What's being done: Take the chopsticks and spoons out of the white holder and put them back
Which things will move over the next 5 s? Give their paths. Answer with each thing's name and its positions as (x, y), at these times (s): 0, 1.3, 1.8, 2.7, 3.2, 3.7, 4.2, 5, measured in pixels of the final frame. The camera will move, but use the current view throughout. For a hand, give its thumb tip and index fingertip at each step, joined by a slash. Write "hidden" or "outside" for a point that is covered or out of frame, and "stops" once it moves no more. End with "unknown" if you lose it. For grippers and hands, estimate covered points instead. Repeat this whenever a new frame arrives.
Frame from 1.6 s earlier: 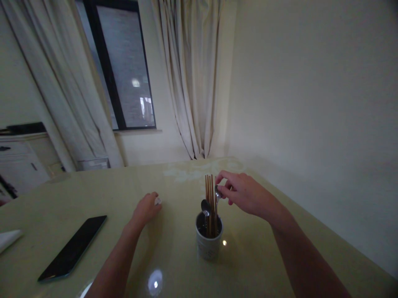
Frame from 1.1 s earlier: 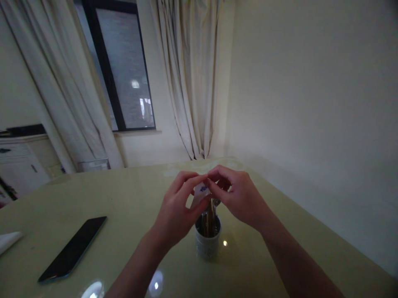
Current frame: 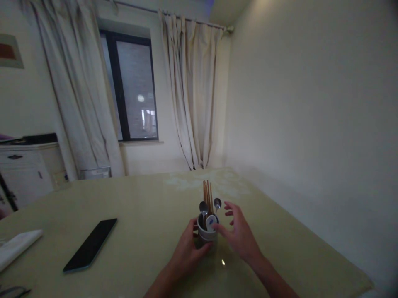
white utensil holder: (208, 234) (235, 201) (235, 201) (235, 201) (232, 201) (201, 219) (193, 232) (193, 232)
bunch of wooden chopsticks: (208, 198) (208, 198) (208, 198) (208, 198) (208, 198) (208, 198) (188, 199) (146, 183)
left hand: (213, 243)/(206, 220) (201, 231)/(188, 243) (199, 241)/(202, 238) (202, 232)/(188, 244) (202, 233)/(188, 245) (186, 214)/(182, 226) (193, 182)/(193, 190) (118, 147)/(130, 165)
right hand: (215, 220)/(223, 204) (203, 225)/(208, 201) (184, 273)/(181, 229) (235, 194)/(256, 191) (228, 199)/(237, 193) (199, 222)/(203, 205) (193, 242)/(193, 217) (193, 242)/(194, 217)

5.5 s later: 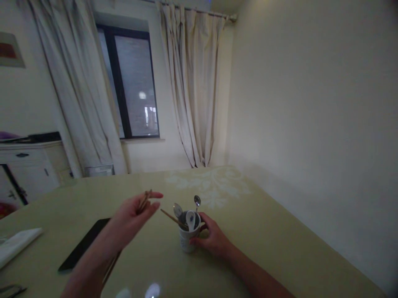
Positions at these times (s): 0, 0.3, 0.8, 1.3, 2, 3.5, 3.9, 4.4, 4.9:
small metal spoon: (197, 204) (197, 204) (197, 204) (197, 204) (197, 204) (208, 202) (200, 204) (200, 204) (156, 206)
bunch of wooden chopsticks: (126, 234) (151, 228) (141, 219) (146, 228) (148, 228) stops
left hand: (162, 202)/(159, 198) (163, 191)/(164, 199) (146, 194)/(148, 195) (154, 218)/(160, 205) (167, 213)/(169, 206) (178, 209)/(191, 210) (186, 223)/(192, 216) (183, 221)/(190, 218) (145, 211)/(150, 210)
right hand: (189, 244)/(191, 216) (189, 244)/(191, 217) (189, 240)/(192, 215) (190, 240)/(193, 214) (190, 241)/(193, 214) (217, 205)/(213, 194) (210, 213)/(200, 202) (207, 216)/(197, 205) (211, 220)/(198, 208)

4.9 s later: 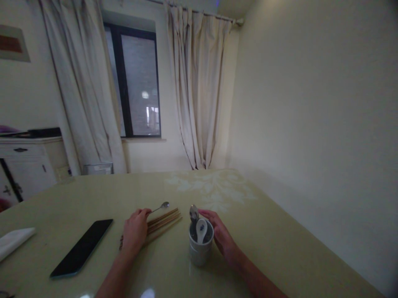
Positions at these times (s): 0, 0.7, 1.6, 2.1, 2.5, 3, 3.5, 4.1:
white ceramic spoon: (201, 230) (201, 230) (201, 230) (201, 230) (201, 230) (201, 230) (199, 230) (207, 203)
small metal spoon: (158, 209) (166, 216) (160, 220) stops
large metal spoon: (194, 215) (197, 213) (196, 208) (194, 210) (191, 214) (157, 217) stops
left hand: (144, 213)/(150, 212) (152, 220)/(156, 222) (166, 228)/(167, 224) (169, 226)/(168, 222) (177, 224)/(185, 220) (142, 217)/(145, 220) (192, 225)/(196, 214) (184, 226)/(201, 225)
right hand: (217, 227)/(201, 212) (221, 222)/(199, 218) (226, 210)/(212, 203) (222, 213)/(209, 206) (219, 215)/(203, 210) (213, 223)/(204, 225) (205, 239)/(199, 227) (230, 208)/(219, 202)

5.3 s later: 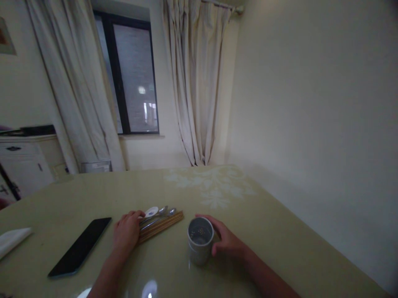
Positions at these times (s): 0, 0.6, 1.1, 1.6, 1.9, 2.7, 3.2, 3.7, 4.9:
white ceramic spoon: (149, 214) (141, 217) stops
wooden chopstick: hidden hidden (159, 234) (187, 198) (208, 197) (198, 216) (194, 214) stops
wooden chopstick: hidden hidden hidden hidden hidden (167, 223) (190, 199) (201, 209) (197, 212)
left hand: (138, 218)/(144, 217) (163, 226)/(163, 229) (168, 228)/(166, 231) (190, 193)/(189, 195) (174, 212)/(174, 215) (182, 205)/(179, 208) (186, 184)/(190, 189) (166, 224)/(171, 223) (175, 198)/(175, 197)
right hand: (211, 257)/(198, 216) (199, 262)/(194, 228) (216, 225)/(200, 210) (194, 179)/(190, 182) (211, 172)/(211, 176) (196, 191)/(200, 204) (206, 173)/(206, 178) (200, 186)/(201, 193) (185, 212)/(183, 204)

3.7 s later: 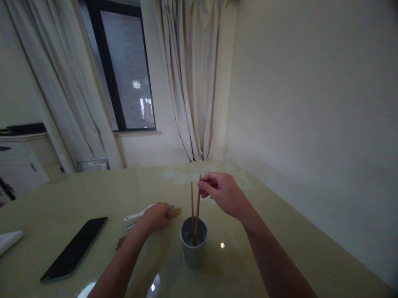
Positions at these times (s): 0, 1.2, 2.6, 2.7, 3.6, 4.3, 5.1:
wooden chopstick: (198, 208) (193, 220) stops
wooden chopstick: hidden (167, 210) (191, 223) stops
wooden chopstick: hidden hidden (156, 221) (170, 229) (202, 232) (193, 246) (193, 246)
wooden chopstick: hidden hidden hidden hidden (155, 235) (197, 226) (213, 222)
wooden chopstick: hidden hidden hidden hidden hidden (137, 264) (195, 214)
left hand: (165, 222)/(169, 221) (172, 197)/(172, 196) (157, 218)/(160, 215) (169, 219)/(172, 215) (155, 227)/(157, 226) (171, 220)/(179, 214) (179, 233)/(181, 231)
right hand: (198, 183)/(199, 190) (182, 211)/(180, 202) (199, 223)/(193, 224) (193, 221)/(189, 216) (198, 200)/(198, 204) (200, 209)/(196, 209) (187, 221)/(182, 217)

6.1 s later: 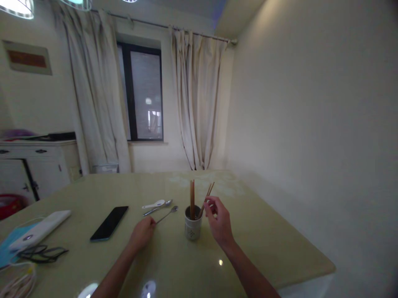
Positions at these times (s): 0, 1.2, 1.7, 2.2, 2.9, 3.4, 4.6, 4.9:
white utensil holder: (193, 224) (193, 224) (193, 224) (193, 224) (193, 224) (193, 224) (220, 199) (231, 198)
white ceramic spoon: (154, 204) (154, 204) (154, 204) (154, 204) (163, 208) (200, 195) (224, 182) (224, 182)
small metal spoon: (167, 214) (205, 195) (196, 198) (196, 198) (196, 198) (196, 198) hidden hidden
large metal spoon: (159, 208) (166, 215) (162, 208) (195, 198) (201, 209) (202, 209) hidden hidden
left hand: (151, 224)/(154, 226) (155, 218)/(156, 220) (153, 216)/(154, 219) (172, 201)/(178, 199) (159, 213)/(162, 215) (190, 220)/(177, 202) (187, 217)/(188, 216) (187, 219)/(189, 221)
right hand: (205, 202)/(205, 200) (203, 195)/(203, 200) (204, 194)/(203, 202) (200, 192)/(198, 196) (203, 199)/(202, 205) (204, 194)/(200, 196) (215, 202)/(221, 198) (225, 200)/(233, 196)

